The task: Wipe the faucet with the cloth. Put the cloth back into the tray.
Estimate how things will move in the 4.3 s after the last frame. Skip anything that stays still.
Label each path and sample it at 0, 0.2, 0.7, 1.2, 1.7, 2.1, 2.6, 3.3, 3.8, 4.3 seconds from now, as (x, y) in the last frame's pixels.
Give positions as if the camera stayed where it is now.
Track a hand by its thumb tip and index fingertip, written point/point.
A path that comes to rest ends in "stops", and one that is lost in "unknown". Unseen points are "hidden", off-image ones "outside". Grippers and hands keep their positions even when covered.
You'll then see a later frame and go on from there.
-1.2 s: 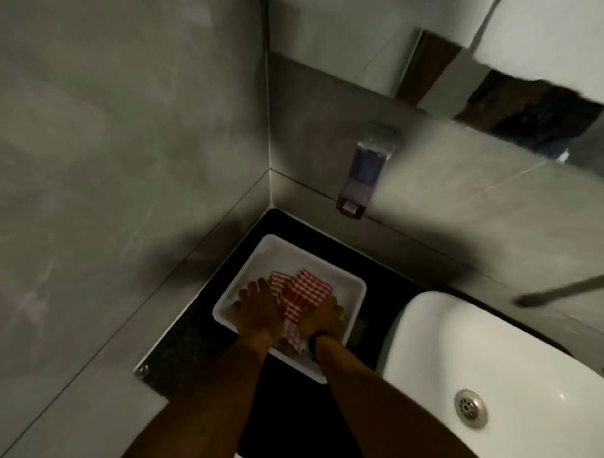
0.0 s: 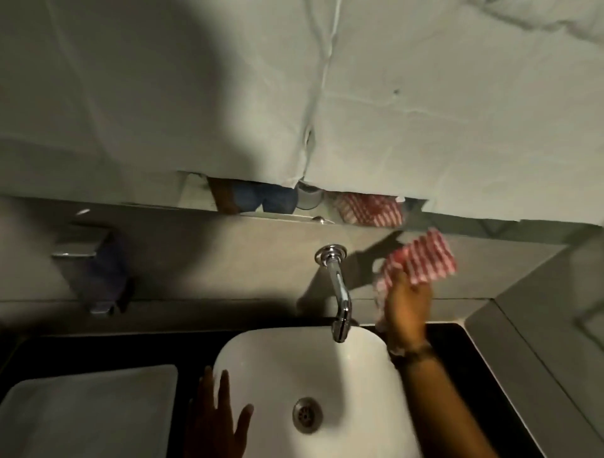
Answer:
red and white checked cloth: (416, 265) (330, 250) (319, 287) (324, 271) (336, 265) (322, 272) (320, 273) (335, 306) (335, 314) (214, 450)
left hand: (254, 396)/(229, 385) (250, 389)/(229, 379) (248, 386)/(227, 376) (249, 387)/(227, 371) (251, 388)/(229, 353) (252, 389)/(229, 354) (251, 388)/(230, 353) (253, 387)/(235, 352) (250, 388)/(229, 375) (169, 408)/(206, 415)
right hand: (416, 253)/(404, 259) (309, 279)/(335, 255) (330, 259)/(327, 270) (307, 290)/(322, 262) (336, 259)/(325, 265) (343, 260)/(317, 264) (309, 273)/(309, 278) (336, 305)/(343, 298) (327, 310)/(342, 295) (282, 380)/(210, 415)

